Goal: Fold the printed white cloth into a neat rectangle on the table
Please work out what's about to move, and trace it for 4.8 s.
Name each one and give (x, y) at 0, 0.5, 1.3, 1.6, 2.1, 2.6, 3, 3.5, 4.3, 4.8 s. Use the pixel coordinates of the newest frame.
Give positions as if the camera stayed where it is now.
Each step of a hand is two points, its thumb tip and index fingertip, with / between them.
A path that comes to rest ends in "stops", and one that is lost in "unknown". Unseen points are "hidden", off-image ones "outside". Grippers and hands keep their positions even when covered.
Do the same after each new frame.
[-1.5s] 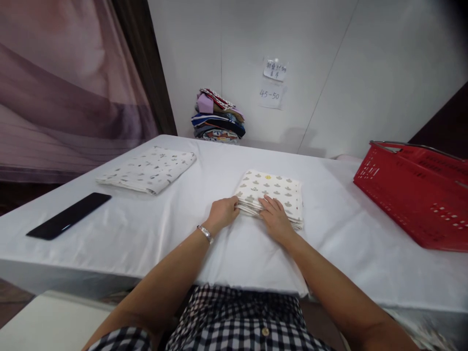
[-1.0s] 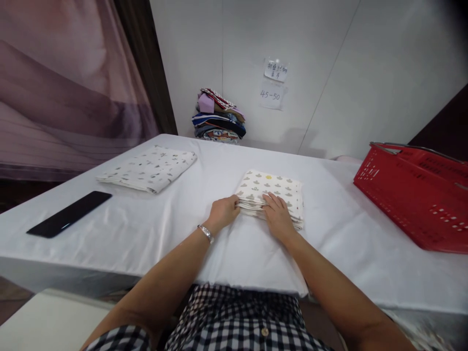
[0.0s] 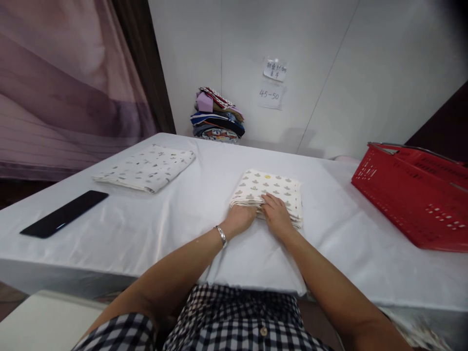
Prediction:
left hand: (252, 211)/(254, 211) (251, 215)/(253, 217) (254, 214)/(259, 211) (256, 216)/(264, 214) (262, 214)/(266, 216) (264, 213)/(265, 215) (265, 217)/(265, 219) (261, 208)/(268, 204) (258, 212)/(266, 212) (258, 213)/(268, 212)
right hand: (263, 208)/(259, 208) (262, 217)/(258, 214) (267, 216)/(261, 213) (283, 221)/(281, 218) (289, 221)/(281, 215) (286, 223)/(281, 214) (289, 224)/(284, 222) (288, 224)/(282, 222) (288, 228)/(277, 213) (273, 213)/(273, 195)

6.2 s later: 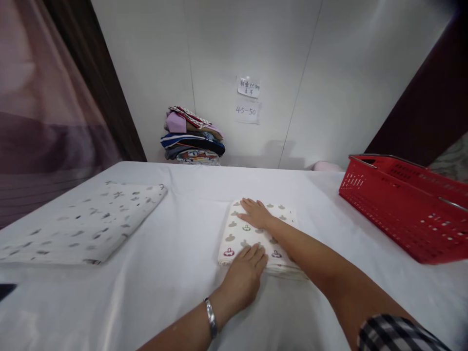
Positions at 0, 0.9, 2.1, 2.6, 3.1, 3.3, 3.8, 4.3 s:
left hand: (258, 273)/(269, 258) (257, 267)/(270, 258) (221, 240)/(231, 228) (222, 242)/(228, 226) (227, 237)/(230, 225) (225, 236)/(229, 232) (225, 239)/(232, 222) (223, 238)/(235, 232)
right hand: (238, 216)/(240, 203) (266, 211)/(268, 203) (261, 252)/(258, 235) (268, 266)/(265, 241) (268, 265)/(265, 241) (269, 267)/(266, 241) (259, 257)/(252, 236) (257, 260)/(248, 242)

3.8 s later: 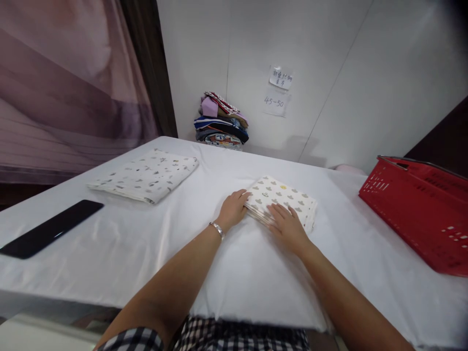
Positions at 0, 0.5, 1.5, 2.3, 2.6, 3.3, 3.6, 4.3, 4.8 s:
white cloth with grey and yellow print: (280, 203) (280, 204) (273, 204) (267, 198) stops
left hand: (244, 206)/(251, 194) (242, 206)/(252, 203) (241, 180)/(242, 183) (247, 190)/(242, 180) (260, 216)/(261, 213) (261, 216)/(262, 216) stops
right hand: (271, 224)/(268, 208) (269, 228)/(262, 212) (248, 241)/(243, 220) (298, 210)/(296, 204) (290, 216)/(285, 213) (289, 218)/(284, 217) (288, 218)/(282, 219) stops

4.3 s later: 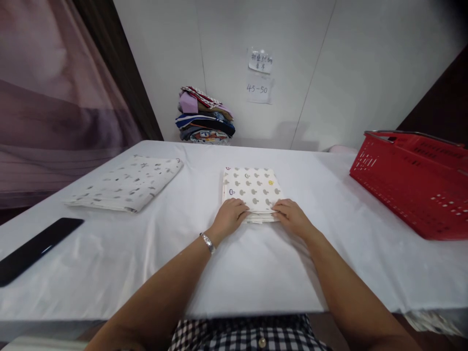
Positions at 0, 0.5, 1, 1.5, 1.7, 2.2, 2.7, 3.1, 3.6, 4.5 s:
left hand: (249, 212)/(249, 214) (248, 211)/(248, 212) (238, 211)/(249, 212) (249, 212)/(250, 214) (248, 210)/(248, 214) (246, 211)/(245, 215) (246, 212)/(248, 215) (247, 215)/(248, 220) (249, 212)/(249, 213) (247, 206)/(247, 213)

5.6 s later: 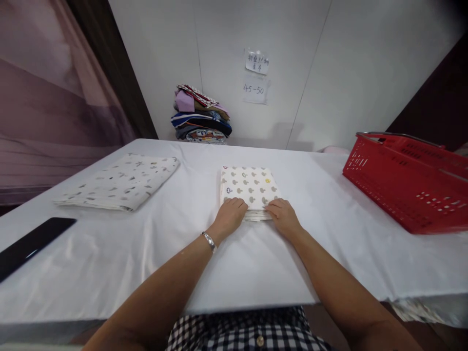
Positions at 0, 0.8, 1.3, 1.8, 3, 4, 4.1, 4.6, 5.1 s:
left hand: (242, 208)/(243, 214) (248, 210)/(246, 212) (245, 207)/(245, 210) (247, 210)/(247, 211) (239, 210)/(248, 204) (246, 213)/(247, 211) stops

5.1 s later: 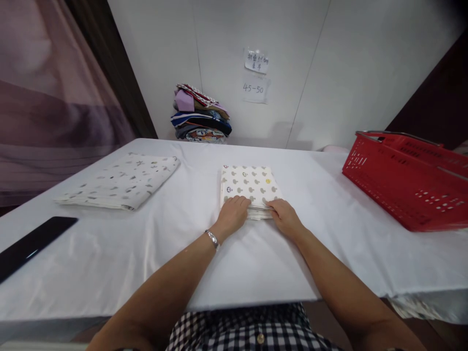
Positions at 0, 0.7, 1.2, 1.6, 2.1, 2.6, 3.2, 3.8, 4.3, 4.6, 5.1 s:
left hand: (242, 210)/(249, 207) (248, 215)/(250, 210) (249, 212)/(248, 211) (247, 209)/(248, 209) (251, 212)/(257, 213) (256, 212)/(256, 217) (256, 212)/(258, 214) (244, 211)/(254, 206) (255, 220)/(254, 225) (253, 216)/(252, 221) (252, 216)/(251, 221)

